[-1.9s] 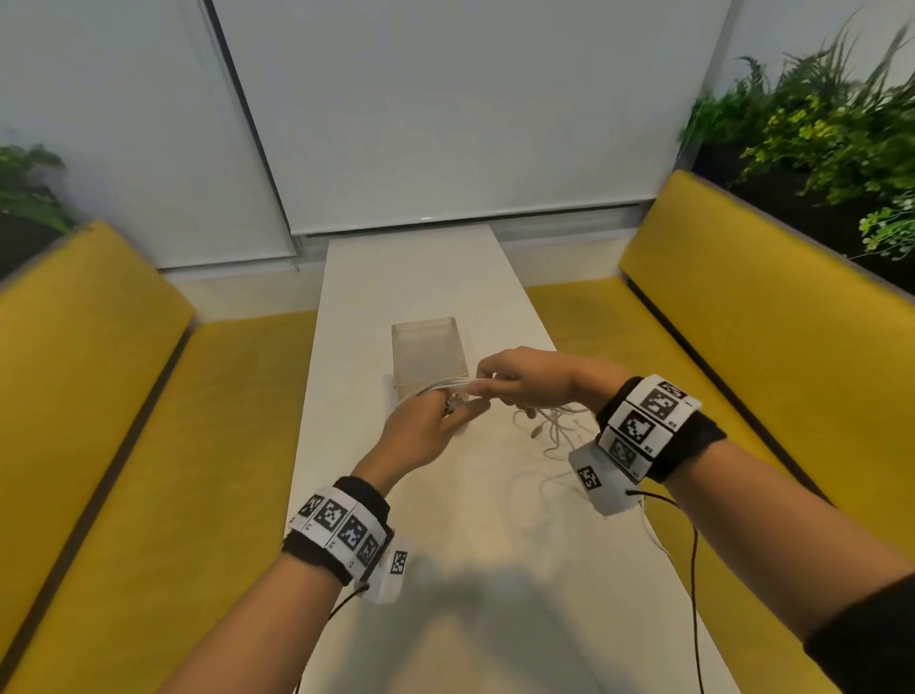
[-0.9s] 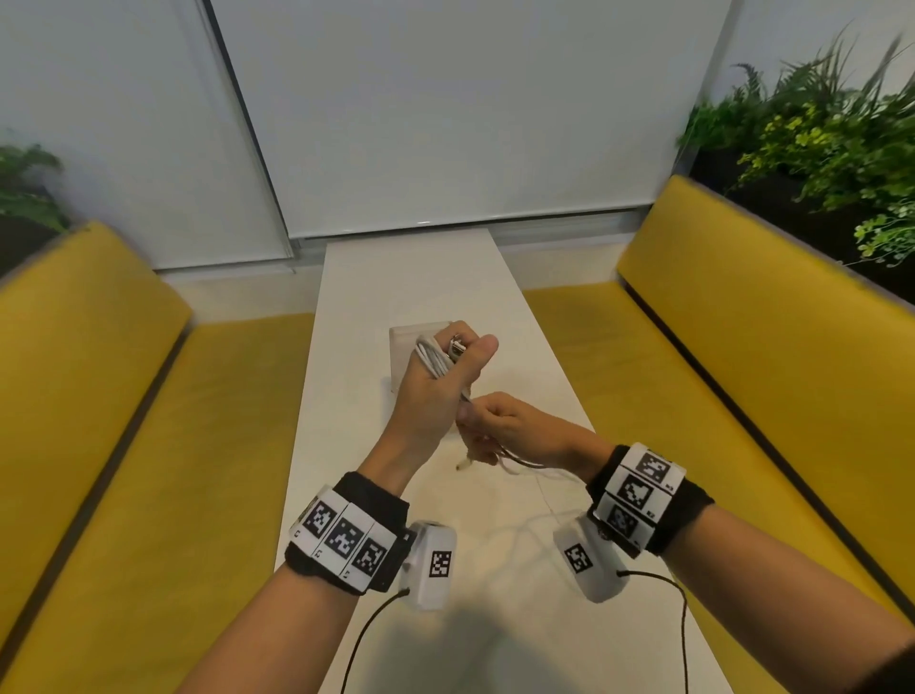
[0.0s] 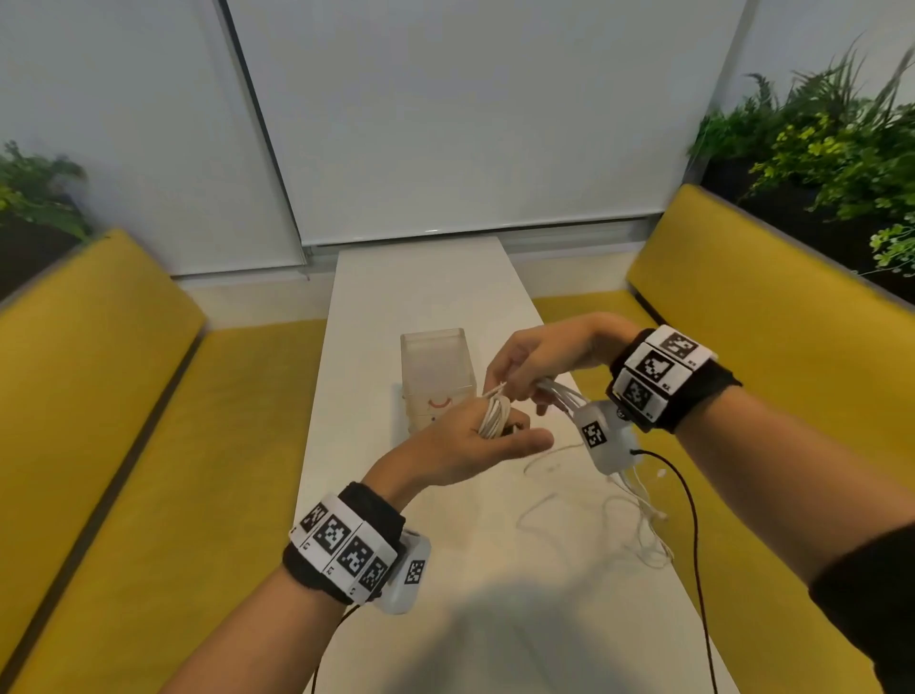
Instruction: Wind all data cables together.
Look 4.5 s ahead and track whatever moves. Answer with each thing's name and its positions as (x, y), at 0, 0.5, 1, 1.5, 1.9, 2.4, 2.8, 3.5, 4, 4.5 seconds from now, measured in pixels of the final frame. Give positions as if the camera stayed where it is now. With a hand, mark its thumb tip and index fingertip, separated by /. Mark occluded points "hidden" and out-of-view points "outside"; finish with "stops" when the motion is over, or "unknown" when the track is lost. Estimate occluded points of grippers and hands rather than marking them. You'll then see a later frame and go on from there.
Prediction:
bundle of white data cables: (496, 414) (468, 389) (432, 358) (463, 347) (481, 426) (451, 403) (420, 356) (449, 397) (503, 441) (447, 405)
left hand: (560, 437)/(499, 455) (533, 427)/(497, 421) (467, 333)/(480, 361) (493, 338)/(506, 346) (520, 412)/(515, 450) (486, 378)/(481, 431) (450, 328)/(461, 353) (492, 361)/(490, 392) (529, 476)/(510, 488) (503, 418)/(479, 448)
right hand: (500, 399)/(495, 409) (485, 374)/(491, 375) (464, 368)/(456, 385) (434, 450)/(477, 474) (497, 429)/(501, 431) (481, 372)/(499, 383) (446, 382)/(455, 393) (435, 452)/(440, 451) (492, 438)/(489, 446) (478, 391)/(487, 407)

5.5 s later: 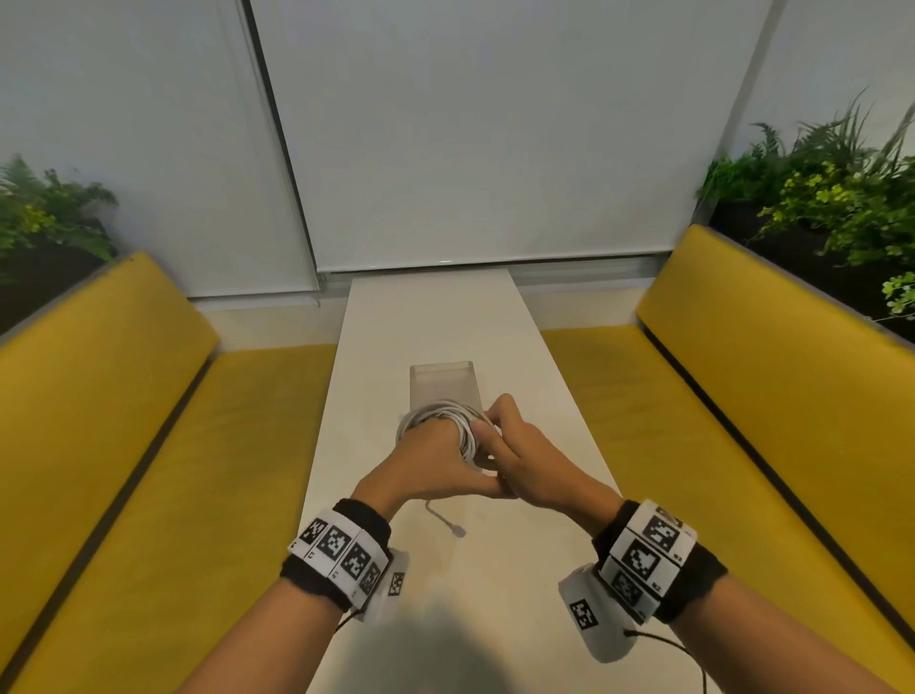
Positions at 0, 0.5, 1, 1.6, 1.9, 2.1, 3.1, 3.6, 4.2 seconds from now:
bundle of white data cables: (446, 424) (442, 404) (449, 392) (461, 414) (447, 414) (470, 433) (471, 416) (475, 422) (467, 434)
left hand: (507, 487)/(497, 463) (494, 376)/(490, 430) (472, 367)/(478, 393) (496, 386)/(486, 418) (487, 376)/(473, 408) (507, 420)/(491, 447) (504, 422)/(505, 413) (494, 442)/(501, 426) (490, 470)/(498, 447)
right hand: (469, 422)/(477, 429) (486, 407)/(493, 374) (454, 444)/(439, 419) (487, 459)/(495, 458) (463, 467)/(471, 476) (469, 440)/(451, 442) (499, 366)/(489, 399) (492, 376)/(496, 397) (479, 385)/(482, 410)

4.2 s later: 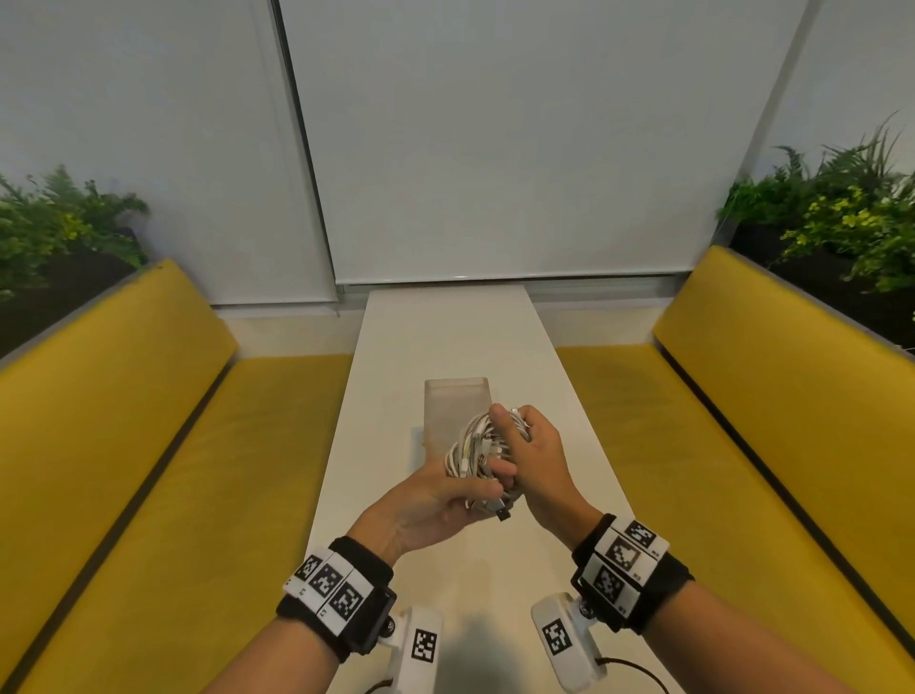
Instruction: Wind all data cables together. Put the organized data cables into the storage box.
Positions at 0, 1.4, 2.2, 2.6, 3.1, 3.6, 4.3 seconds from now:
bundle of white data cables: (483, 454) (483, 445) (462, 439) (457, 444) (418, 468) (391, 471) (436, 437)
left hand: (506, 492)/(514, 468) (460, 425)/(474, 436) (496, 453)/(492, 443) (486, 459)/(485, 451) (449, 474)/(449, 477) (418, 480)/(415, 481) (427, 448)/(426, 436)
right hand: (497, 405)/(499, 429) (512, 439)/(504, 447) (494, 445)/(489, 456) (477, 467)/(483, 451) (485, 462)/(474, 467) (451, 459)/(454, 459) (460, 485)/(460, 485)

